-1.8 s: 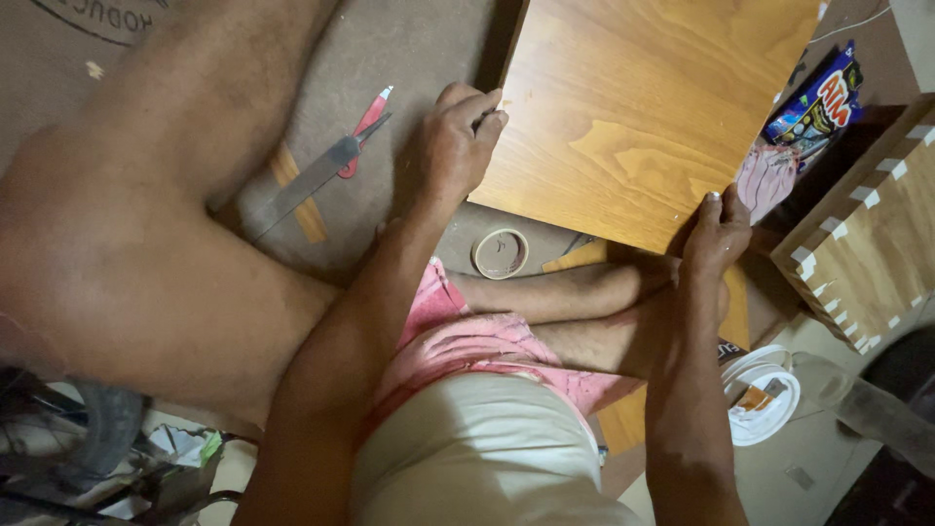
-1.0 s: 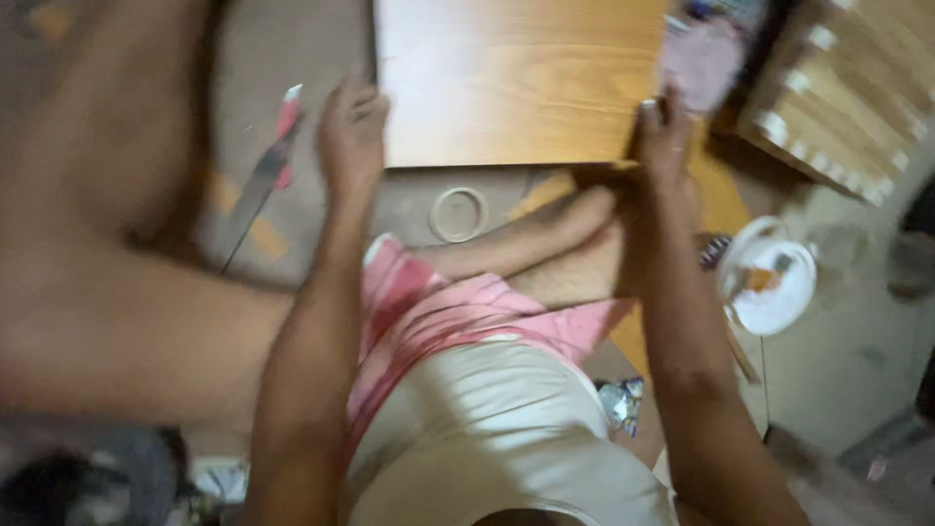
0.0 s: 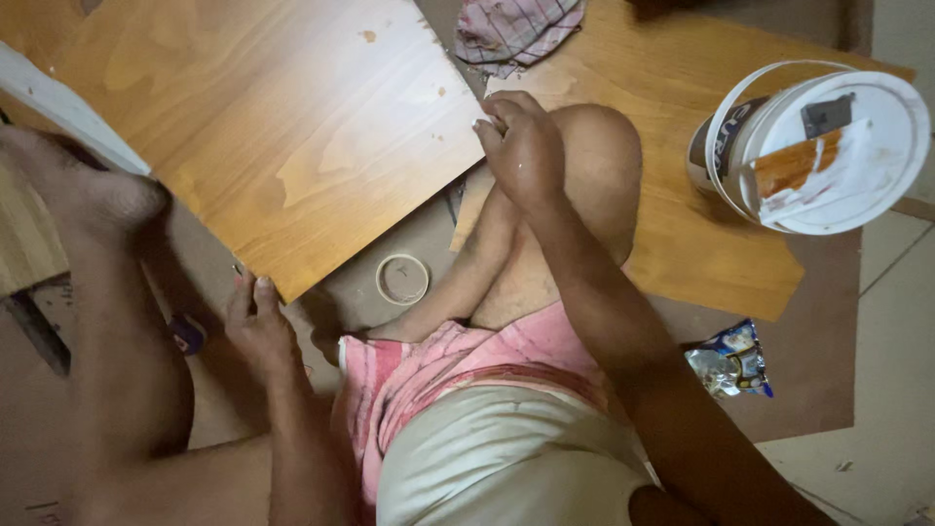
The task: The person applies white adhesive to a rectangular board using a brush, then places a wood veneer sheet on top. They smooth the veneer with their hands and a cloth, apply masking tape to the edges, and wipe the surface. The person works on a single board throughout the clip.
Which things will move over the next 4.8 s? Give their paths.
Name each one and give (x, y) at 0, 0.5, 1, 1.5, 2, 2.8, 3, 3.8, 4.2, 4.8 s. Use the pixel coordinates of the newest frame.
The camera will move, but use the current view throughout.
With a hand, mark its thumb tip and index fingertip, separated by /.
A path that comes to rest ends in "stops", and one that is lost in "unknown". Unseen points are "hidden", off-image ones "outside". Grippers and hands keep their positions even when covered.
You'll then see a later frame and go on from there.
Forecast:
wood veneer sheet: (278, 117) (298, 93) (308, 78) (308, 82) (292, 116) (302, 94) (307, 80) (314, 66) (317, 80) (318, 73)
left hand: (263, 284)/(246, 267) (266, 291)/(256, 277) (270, 286)/(257, 269) (261, 285)/(251, 270) (261, 297)/(249, 282) (173, 178)/(165, 170) (173, 163)/(157, 157) (174, 156)/(161, 149) (175, 169)/(159, 160) (181, 150)/(170, 135)
right hand: (478, 124)/(486, 106) (479, 128)/(482, 91) (483, 134)/(485, 102) (485, 137)/(491, 110) (480, 141)/(483, 123) outside (410, 3)/outside (402, 8)/outside (409, 10)/outside (410, 16)/(434, 35)

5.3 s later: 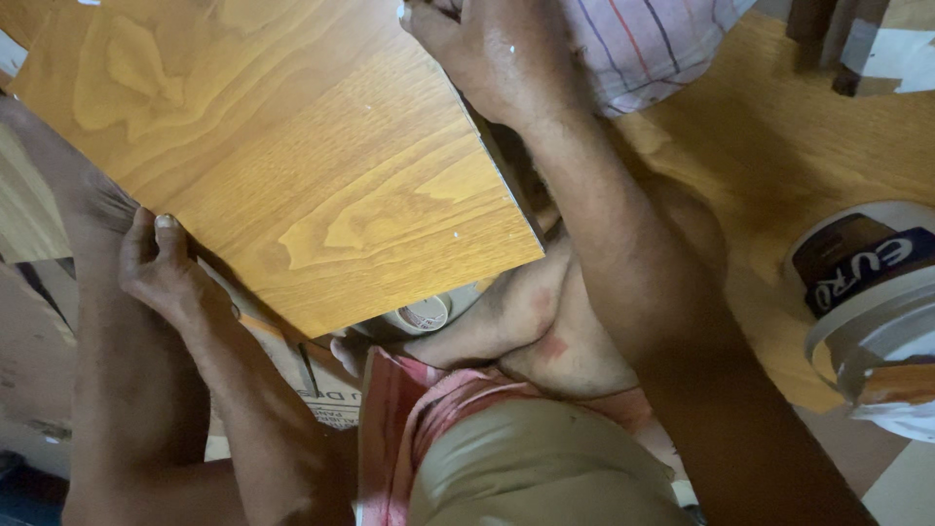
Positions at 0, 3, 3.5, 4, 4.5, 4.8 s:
wood veneer sheet: (280, 139) (338, 176) stops
left hand: (164, 219)/(148, 199) (443, 169)/(394, 162) (313, 263)/(295, 252) (286, 302)/(250, 300) (350, 321)/(316, 314) (342, 312)/(321, 311)
right hand: (405, 8)/(449, 33) outside outside (362, 152)/(325, 118) (370, 314)/(346, 316) (363, 329)/(342, 329)

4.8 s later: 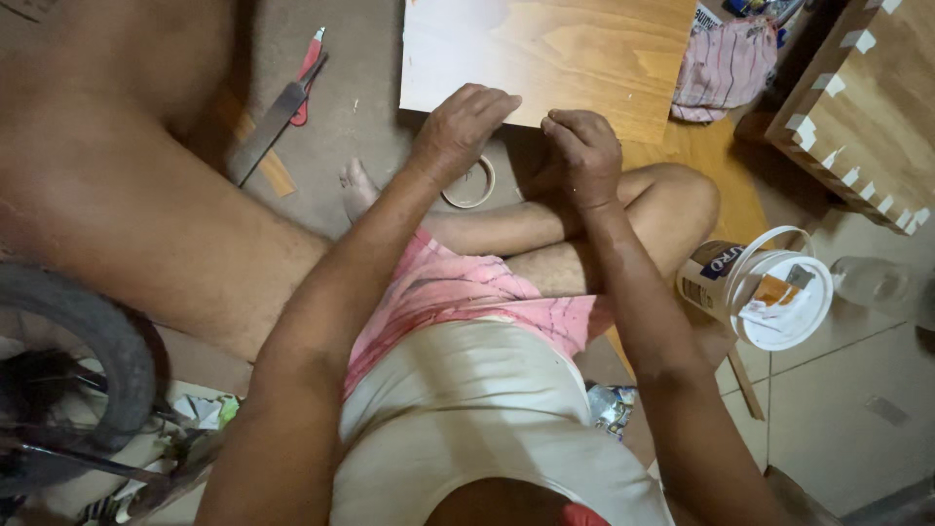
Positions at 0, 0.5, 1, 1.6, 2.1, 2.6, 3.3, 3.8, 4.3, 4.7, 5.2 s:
wood veneer sheet: (544, 56) (540, 55) (544, 46) (529, 67) (540, 74) (542, 71) (547, 23) outside (550, 73) stops
left hand: (487, 124)/(512, 101) (416, 115)/(425, 91) (401, 114)/(399, 104) (404, 114)/(400, 99) (408, 118)/(402, 104) (409, 116)/(403, 102) (407, 111)/(400, 100) (407, 110)/(404, 101) (387, 90)/(392, 78) (431, 158)/(438, 140) (469, 201)/(474, 192)
right hand: (548, 141)/(545, 124) (550, 137)/(543, 124) (559, 136)/(553, 124) (640, 144)/(648, 128) (646, 146)/(654, 130) (644, 144)/(656, 128) (643, 140)/(654, 125) (644, 147)/(654, 132) (630, 133)/(642, 120) (599, 170)/(621, 136) (564, 188)/(569, 169)

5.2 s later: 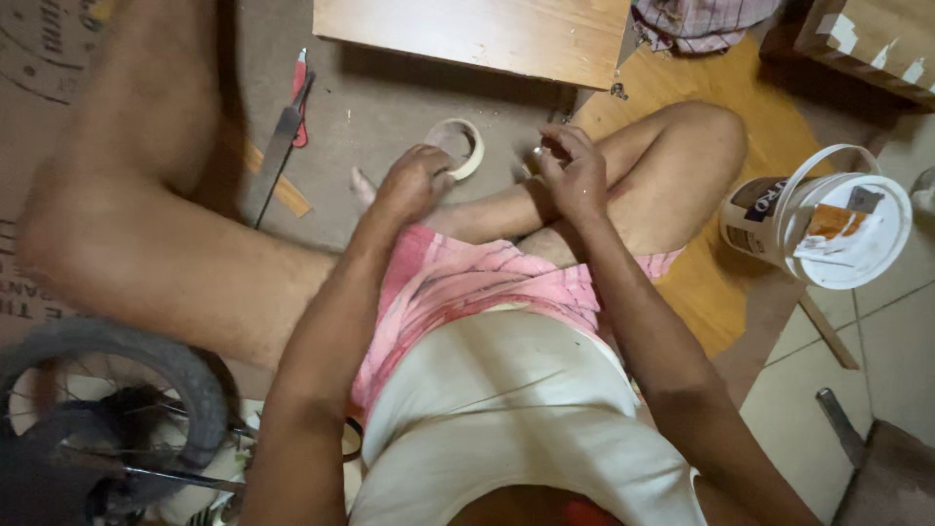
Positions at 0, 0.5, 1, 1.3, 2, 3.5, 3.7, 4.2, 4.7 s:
roll of masking tape: (453, 150) (480, 194) (471, 186) (487, 202) (490, 200) (479, 191) (469, 181) (450, 173) (443, 173)
left hand: (449, 181)/(452, 170) (433, 215)/(448, 197) (410, 224)/(438, 183) (486, 263)/(497, 230) (491, 257)/(503, 227) (493, 236)/(492, 193) (490, 225)/(484, 185) (472, 210)/(467, 174) (463, 206)/(455, 164)
right hand: (541, 150)/(544, 130) (521, 192)/(521, 151) (512, 193)/(514, 154) (490, 202)/(483, 167) (485, 184)/(478, 168) (511, 216)/(505, 199) (507, 208)/(502, 193) (490, 199)/(498, 184) (485, 208)/(491, 174)

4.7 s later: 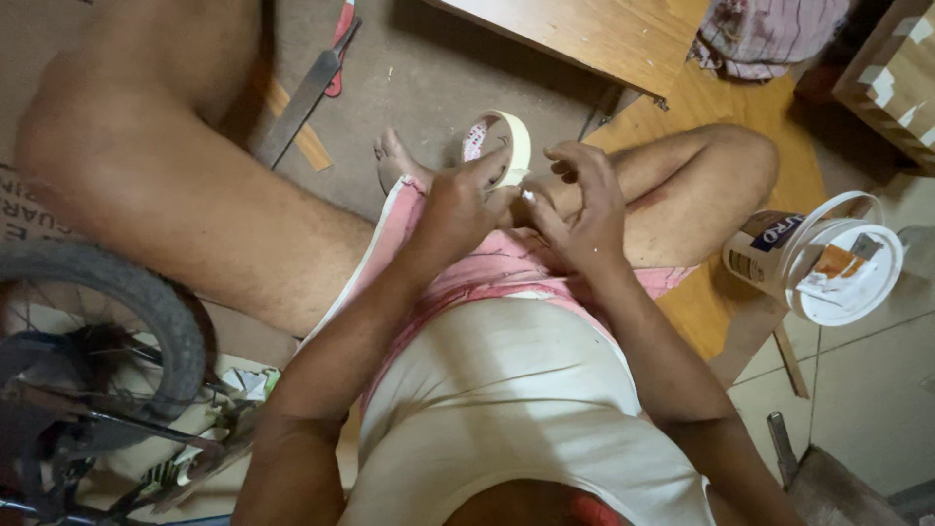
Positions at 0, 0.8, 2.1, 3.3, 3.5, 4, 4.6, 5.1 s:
roll of masking tape: (497, 152) (400, 43) (402, 1) (420, 35) (429, 41) (425, 74) (479, 58) (490, 39)
left hand: (511, 190)/(511, 144) (421, 30)/(413, 27) outside/(413, 3) (405, 8)/(419, 2) (415, 11)/(431, 0) (404, 40)/(420, 42) (485, 58)/(479, 12) (497, 25)/(493, 29)
right hand: (538, 195)/(554, 161) outside (431, 1)/outside outside outside outside (490, 35)/(501, 23) outside

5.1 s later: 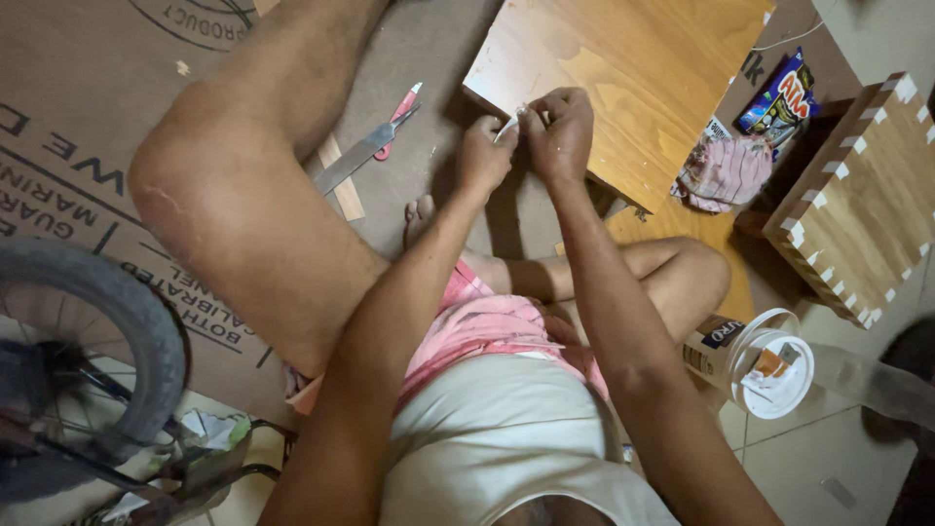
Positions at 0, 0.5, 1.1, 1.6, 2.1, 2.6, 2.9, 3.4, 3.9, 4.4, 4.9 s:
roll of masking tape: (505, 137) (503, 146) (507, 148) (500, 166) (487, 159) (534, 172) (524, 168) (516, 177) (518, 183) (507, 191) (498, 206)
left hand: (515, 129)/(509, 130) (511, 127)/(513, 131) (507, 130)/(510, 136) (498, 136)/(507, 136) (494, 160)/(496, 150) (538, 180)/(531, 142) (535, 158)/(529, 157) (528, 158)/(529, 161) (527, 154)/(524, 159) (507, 156)/(513, 158) (504, 180)/(509, 174)
right hand: (526, 113)/(538, 110) (524, 97)/(552, 90) (524, 102)/(527, 90) (511, 123)/(518, 110) (524, 150)/(536, 110) (554, 165)/(561, 166) (556, 144)/(566, 144) (554, 133)/(577, 124) (557, 135)/(562, 128) (541, 151)/(553, 141) (551, 169)/(558, 150)

